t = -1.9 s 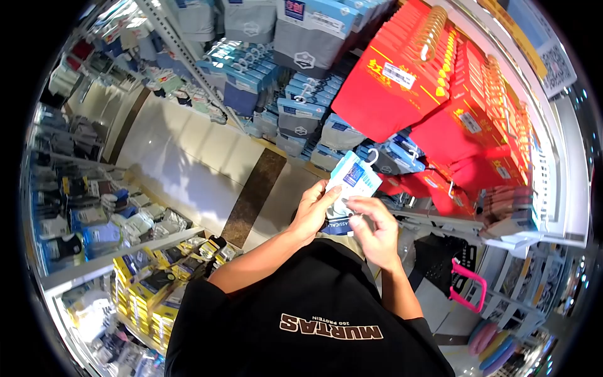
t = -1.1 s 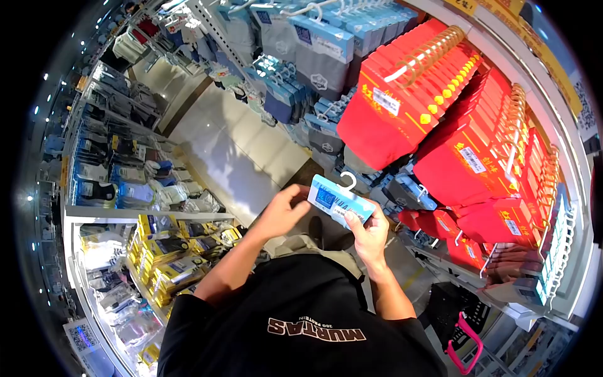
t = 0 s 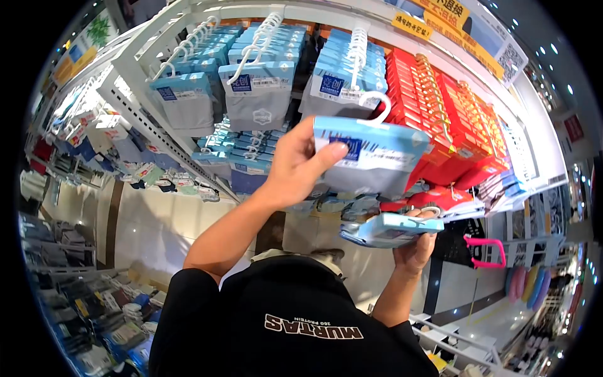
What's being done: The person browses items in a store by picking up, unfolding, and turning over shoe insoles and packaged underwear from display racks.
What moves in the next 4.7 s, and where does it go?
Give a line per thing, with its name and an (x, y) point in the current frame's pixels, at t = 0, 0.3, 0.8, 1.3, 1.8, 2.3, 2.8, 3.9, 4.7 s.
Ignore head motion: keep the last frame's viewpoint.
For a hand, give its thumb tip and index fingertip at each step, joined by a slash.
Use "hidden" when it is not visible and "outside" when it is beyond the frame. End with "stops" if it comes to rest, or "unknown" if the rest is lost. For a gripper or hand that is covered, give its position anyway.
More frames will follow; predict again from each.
mint underwear pack with navy waistband: (391, 229) (361, 233) (370, 237) (365, 223) (361, 226) (345, 235) (349, 155) (342, 137) (333, 119)
gray underwear pack with charcoal waistband: (369, 156) (325, 202) (343, 232) (332, 224) (329, 219) (312, 219) (335, 107) (299, 117) (287, 110)
left hand: (342, 148)/(344, 130) (315, 177)/(319, 173) (321, 264)/(325, 239) (310, 234)/(309, 229) (312, 237)/(313, 221) (294, 209)/(298, 203) (299, 164)/(306, 148) (279, 173)/(280, 162) (233, 102)/(211, 86)
right hand: (426, 240)/(421, 214) (395, 210)/(375, 195) (353, 209)/(320, 204) (347, 205)/(320, 201) (347, 205)/(324, 201) (365, 203)/(335, 192) (390, 150)/(385, 134) (377, 109)/(370, 102) (337, 146)/(382, 127)

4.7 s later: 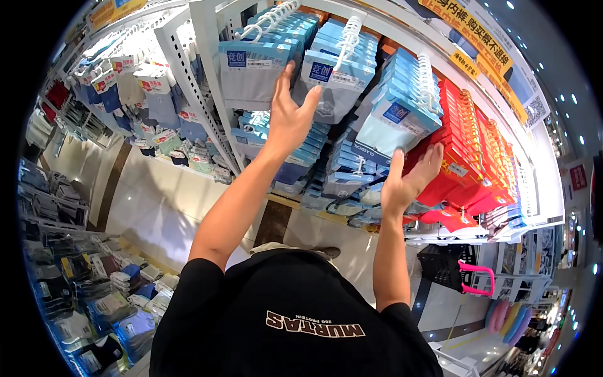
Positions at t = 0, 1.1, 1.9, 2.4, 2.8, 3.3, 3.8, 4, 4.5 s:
blue-gray underwear pack with hexagon logo: (332, 90) (338, 209) (342, 202) (349, 219) (351, 216) (345, 204) (352, 209) (358, 213) (351, 214)
left hand: (318, 87)/(293, 65) (325, 185)/(330, 185) (344, 205)/(347, 194) (338, 208)/(346, 203) (346, 210)/(348, 201) (343, 209)/(350, 201) (346, 213)/(355, 201) (344, 211)/(352, 203) (345, 215)/(345, 210)
right hand: (399, 154)/(439, 147) (363, 199)/(365, 186) (345, 224)/(349, 214) (375, 211)/(365, 212) (366, 215)/(363, 205) (352, 222)/(365, 199) (363, 214)/(366, 207) (369, 211)/(373, 201) (353, 219)/(360, 204)

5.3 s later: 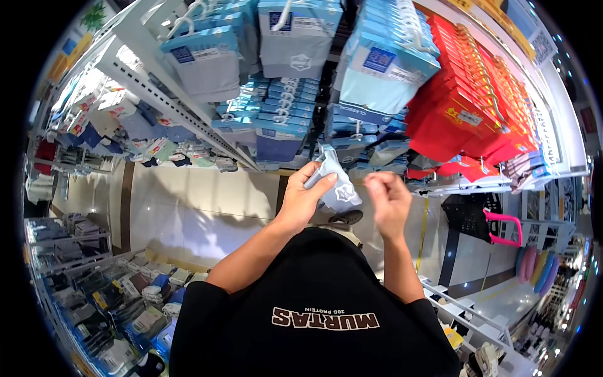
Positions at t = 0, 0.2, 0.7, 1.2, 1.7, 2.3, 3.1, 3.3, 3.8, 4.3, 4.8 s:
blue-gray underwear pack with hexagon logo: (334, 183) (333, 171) (302, 97) (274, 65) (283, 65) stops
light gray underwear pack: (204, 64) (204, 64) (204, 64) (208, 61) (201, 69) (320, 191) (327, 179) (342, 188) (347, 196) (339, 197) (342, 191)
left hand: (333, 176)/(335, 172) (327, 189)/(328, 181) (257, 139)/(259, 128) (188, 61)/(163, 60) (156, 75)/(174, 64) (298, 193)/(308, 187) (323, 184)/(325, 171) (345, 210)/(331, 171) (330, 202)/(340, 183) (327, 189)/(330, 180) (325, 202)/(329, 181)
right hand: (365, 186)/(365, 179) (365, 168)/(354, 169) (338, 70)/(348, 60) (302, 56)/(325, 35) (329, 117)/(352, 75) (335, 172)/(328, 165) (339, 196)/(338, 190) (353, 184)/(344, 186) (363, 178)/(355, 182) (353, 186)/(343, 183) (352, 189)/(351, 175)

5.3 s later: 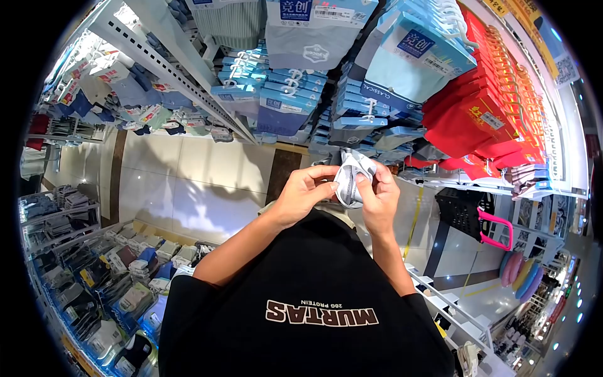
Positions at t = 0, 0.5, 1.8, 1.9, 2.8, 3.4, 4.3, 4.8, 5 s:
light gray underwear pack: (353, 177) (345, 176) (322, 169) (324, 169) (219, 18) (218, 27) stops
left hand: (337, 187)/(344, 171) (339, 182)/(340, 172) (313, 160)/(319, 161) (312, 164)/(318, 161) (236, 147)/(238, 137) (294, 352)/(319, 343) (508, 302)/(534, 299) (376, 190)/(385, 182) (267, 145)/(264, 141)
right hand: (361, 176)/(363, 160) (341, 184)/(349, 161) (332, 184)/(332, 174) (364, 158)/(360, 153) outside (205, 37)/outside (345, 188)/(345, 172) (341, 185)/(339, 173) (334, 184)/(335, 174)

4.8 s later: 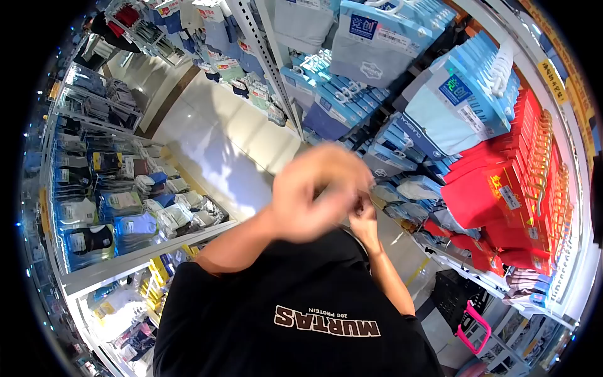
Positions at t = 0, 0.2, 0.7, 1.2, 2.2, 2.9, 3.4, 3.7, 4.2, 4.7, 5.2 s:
lavender underwear pack with blue waistband: (299, 89) (299, 89) (298, 90) (281, 95) (252, 111) (261, 121) (260, 126) (256, 123) (253, 122) stops
left hand: (350, 186)/(361, 182) (301, 134)/(302, 130) (286, 83)/(282, 66) (260, 90)/(265, 84) (246, 104)/(257, 107) (246, 107)/(261, 107) (251, 111)/(265, 108) (247, 110)/(265, 106) (243, 107)/(262, 98) (248, 115)/(262, 119) (245, 131)/(266, 117)
right hand: (348, 203)/(352, 192) (343, 199)/(348, 192) (301, 158)/(308, 152) (293, 134)/(303, 133) (230, 126)/(244, 102) (268, 102)/(277, 100) (266, 116)/(271, 106) (251, 114)/(268, 105) (259, 120)/(270, 111) (253, 117)/(266, 107) (256, 114)/(267, 109)

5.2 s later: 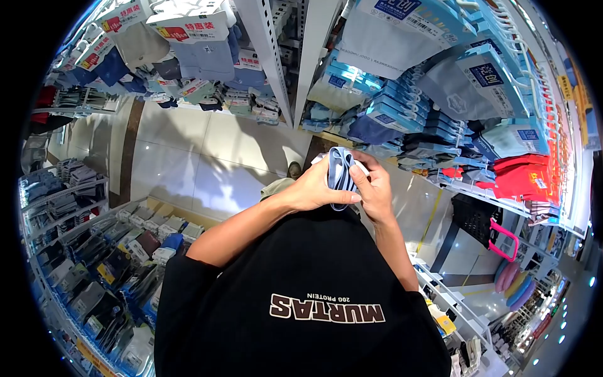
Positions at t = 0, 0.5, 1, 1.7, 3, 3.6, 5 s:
lavender underwear pack with blue waistband: (341, 176) (346, 175) (337, 171) (330, 144) (344, 102) stops
navy blue underwear pack: (380, 127) (380, 127) (380, 127) (380, 127) (380, 123) (393, 159) (356, 176)
left hand: (357, 198)/(354, 164) (333, 178)/(348, 161) (334, 170)/(342, 152) (307, 161)/(311, 153) (333, 172)/(334, 165) (351, 175)/(344, 150) (342, 163)/(342, 167)
right hand: (351, 169)/(349, 153) (359, 170)/(359, 155) (336, 193)/(340, 165) (356, 134)/(358, 131) (406, 128)/(418, 127) (433, 161)/(428, 154) (373, 170)/(372, 176)

